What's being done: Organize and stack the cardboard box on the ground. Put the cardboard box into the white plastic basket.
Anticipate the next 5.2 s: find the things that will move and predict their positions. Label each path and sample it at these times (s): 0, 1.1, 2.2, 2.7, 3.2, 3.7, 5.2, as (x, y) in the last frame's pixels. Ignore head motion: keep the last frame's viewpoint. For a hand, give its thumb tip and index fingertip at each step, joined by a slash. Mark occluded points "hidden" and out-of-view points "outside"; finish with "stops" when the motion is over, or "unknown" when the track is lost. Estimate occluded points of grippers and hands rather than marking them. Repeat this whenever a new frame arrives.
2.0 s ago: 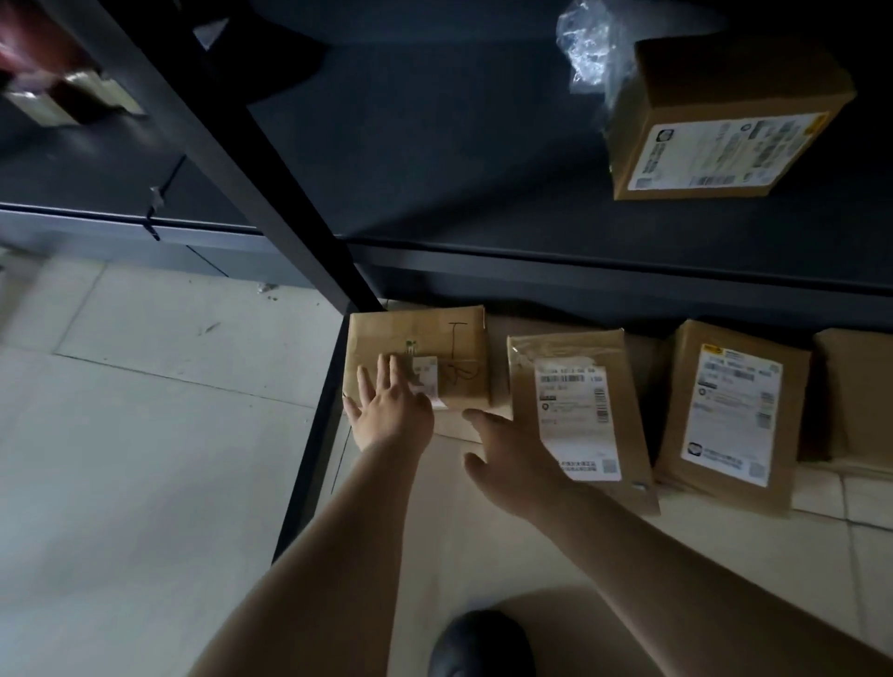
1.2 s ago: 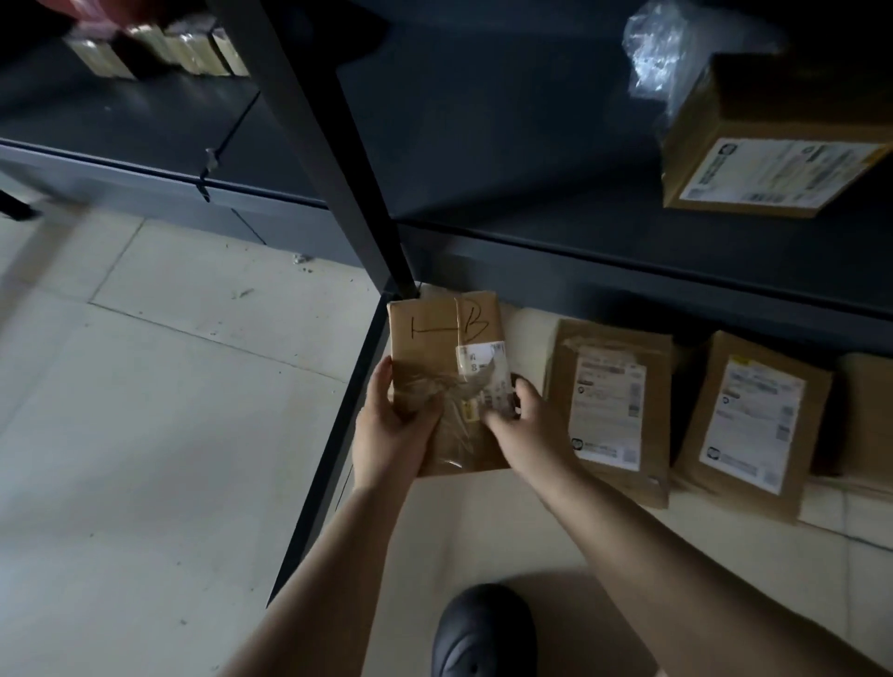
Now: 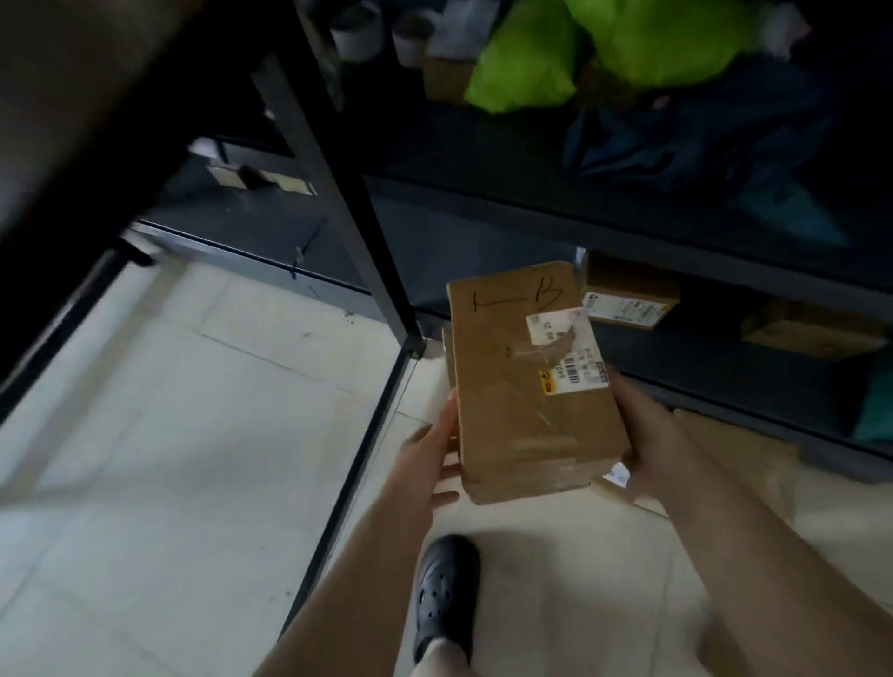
cardboard box with label and pen scribble: (739, 458) (739, 458) (739, 458) (739, 458) (739, 458) (739, 458) (704, 473)

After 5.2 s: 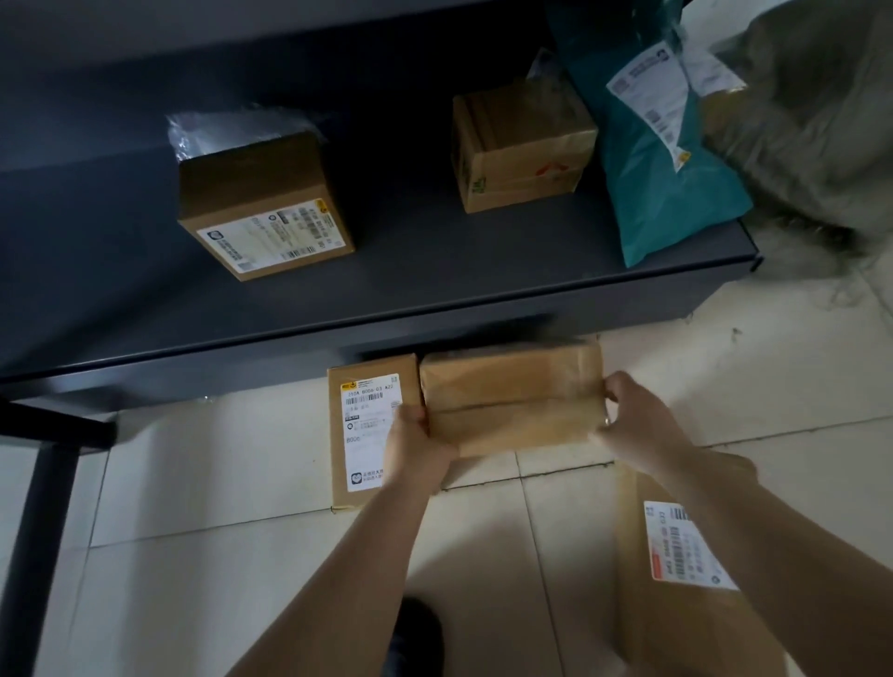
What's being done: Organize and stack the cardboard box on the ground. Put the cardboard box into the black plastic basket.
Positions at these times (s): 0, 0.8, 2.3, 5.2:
cardboard box with label and pen scribble: (512, 398) (503, 405) (531, 408) (531, 408)
large cardboard box with red-marked label: (691, 572) (691, 572) (372, 447) hidden
left hand: (451, 450)/(429, 418) (470, 495)/(453, 468) (309, 440)/(313, 412) unknown
right hand: (591, 430)/(590, 395) (549, 436)/(586, 393) (412, 444)/(410, 391) unknown

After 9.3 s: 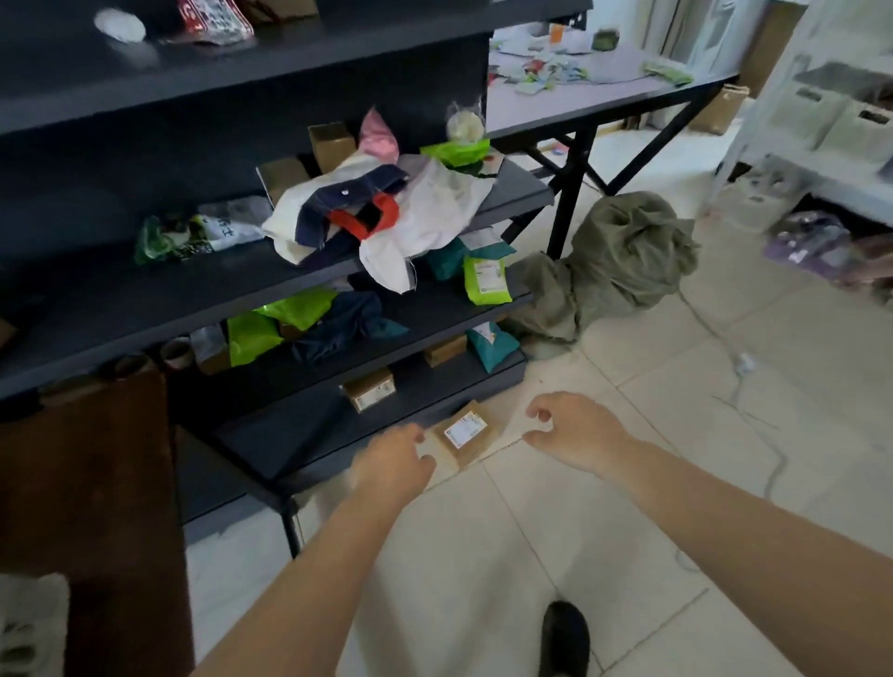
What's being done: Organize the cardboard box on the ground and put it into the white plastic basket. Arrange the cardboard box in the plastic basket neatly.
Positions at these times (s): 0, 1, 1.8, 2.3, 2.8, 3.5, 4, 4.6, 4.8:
cardboard box with label and pen scribble: (465, 433) (468, 436) (474, 340) (51, 398) hidden hidden hidden hidden hidden
left hand: (426, 454)/(423, 434) (452, 445)/(438, 438) (467, 373)/(444, 357) outside unknown
right hand: (523, 429)/(523, 420) (463, 451)/(473, 442) (495, 344)/(496, 318) (139, 320)/(127, 248) unknown

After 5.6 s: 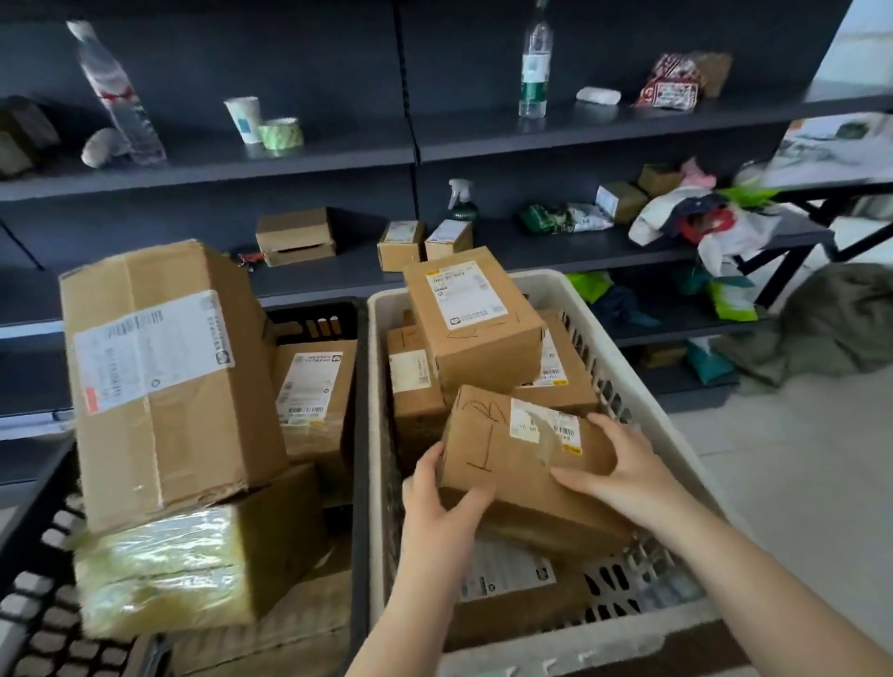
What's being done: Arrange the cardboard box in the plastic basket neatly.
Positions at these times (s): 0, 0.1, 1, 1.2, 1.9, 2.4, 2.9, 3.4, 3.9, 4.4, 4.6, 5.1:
cardboard box marked I-B: (533, 468) (520, 418) (480, 265) (480, 265) (480, 265) (480, 265) (480, 265) (472, 326) (460, 470) (466, 460) stops
flat cardboard box with white label: (509, 584) (509, 584) (506, 572) (507, 585) (489, 550) (457, 525) (475, 589) stops
cardboard box with label and pen scribble: (472, 314) (472, 314) (472, 314) (472, 314) (472, 314) (472, 314) (472, 314) (472, 314) (472, 314) (479, 299) (487, 306) (623, 438)
left hand: (489, 471)/(441, 431) (459, 411)/(417, 354) (459, 461)/(463, 431) (450, 480)/(452, 468) (456, 505)/(454, 488) (464, 510)/(461, 489) (432, 287)/(386, 268) (476, 358)/(407, 315) (466, 522)/(408, 485) (453, 322)/(400, 305) (464, 319)/(425, 311) (567, 449)/(533, 402)
right hand: (542, 469)/(581, 408) (554, 438)/(586, 356) (490, 570)/(441, 497) (523, 611)/(449, 531) (461, 562)/(475, 471) (457, 554)/(471, 467) (555, 220)/(564, 195) (512, 370)/(531, 305) (478, 524)/(485, 459) (494, 300)/(532, 275) (488, 314)/(498, 297) (640, 445)/(635, 399)

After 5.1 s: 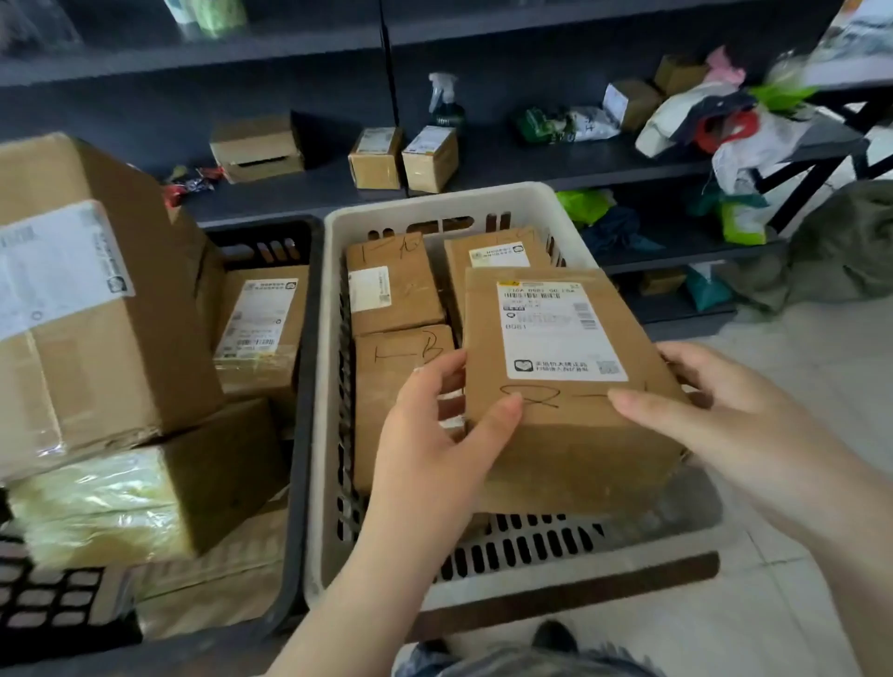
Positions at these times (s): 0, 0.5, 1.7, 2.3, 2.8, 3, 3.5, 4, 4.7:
cardboard box marked I-B: (398, 398) (398, 398) (398, 398) (474, 406) (484, 393) stops
cardboard box with label and pen scribble: (565, 384) (565, 446) (535, 450) (548, 403) hidden hidden hidden hidden hidden
large cardboard box with red-marked label: (84, 300) (84, 300) (84, 300) (84, 300) (84, 300) (51, 309) (98, 223) (206, 277) (46, 300)
box wrapped in shiny yellow tape: (147, 489) (147, 489) (147, 489) (147, 489) (147, 489) (147, 489) (147, 489) (147, 489) (71, 491)
left hand: (515, 389)/(482, 334) (511, 413)/(493, 394) (461, 413)/(452, 376) (469, 446)/(428, 394) (279, 403)/(221, 339) (6, 409)/outside (15, 360)/outside (18, 387)/(31, 365) outside
right hand: (601, 384)/(605, 330) (563, 401)/(566, 390) (453, 424)/(470, 377) (482, 461)/(493, 414) (366, 380)/(410, 289) (135, 396)/(201, 280) (56, 351)/(136, 260) (200, 293)/(257, 248) (0, 473)/(103, 427)

